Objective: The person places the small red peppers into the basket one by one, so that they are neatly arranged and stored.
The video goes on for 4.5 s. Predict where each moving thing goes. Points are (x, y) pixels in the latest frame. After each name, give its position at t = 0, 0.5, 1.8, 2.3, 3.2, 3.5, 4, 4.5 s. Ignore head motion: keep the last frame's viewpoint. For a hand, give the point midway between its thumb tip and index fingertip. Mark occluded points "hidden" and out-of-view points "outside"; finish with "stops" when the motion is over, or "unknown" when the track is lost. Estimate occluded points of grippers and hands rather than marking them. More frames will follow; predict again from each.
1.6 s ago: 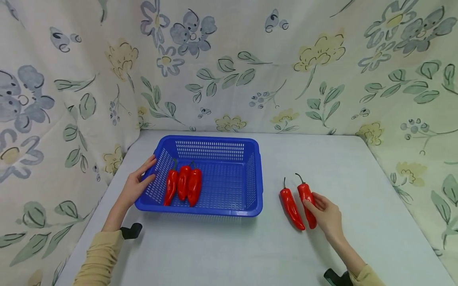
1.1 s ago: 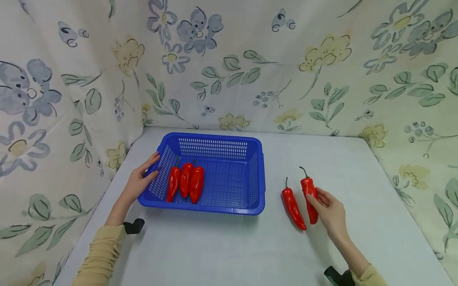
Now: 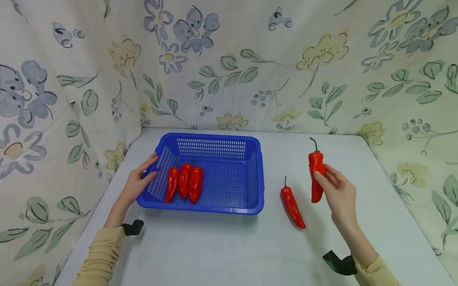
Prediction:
small red pepper: (316, 176) (312, 167) (276, 151) (261, 148) (225, 161) (219, 167) (209, 170) (210, 177)
right hand: (323, 169) (318, 160) (282, 142) (267, 140) (228, 153) (220, 159) (211, 162) (211, 171)

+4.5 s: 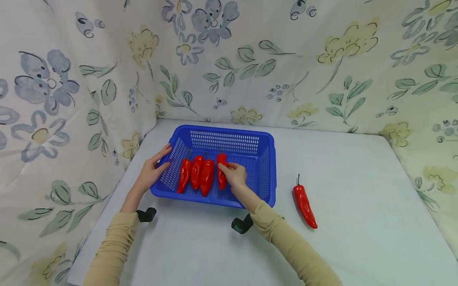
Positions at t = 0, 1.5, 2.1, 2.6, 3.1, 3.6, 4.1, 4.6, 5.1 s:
right hand: (223, 165) (223, 169) (225, 165) (229, 161) (268, 168) (303, 179) (322, 188) (312, 196) (306, 202)

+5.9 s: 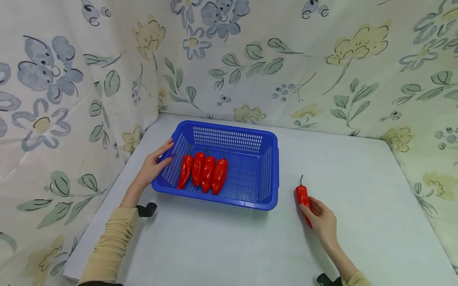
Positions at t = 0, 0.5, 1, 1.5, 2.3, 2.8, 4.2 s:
small red pepper: (305, 205) (308, 202) (308, 193) (301, 181) (259, 165) (246, 165) (234, 175)
right hand: (307, 202) (312, 198) (313, 187) (305, 175) (261, 158) (248, 160) (234, 172)

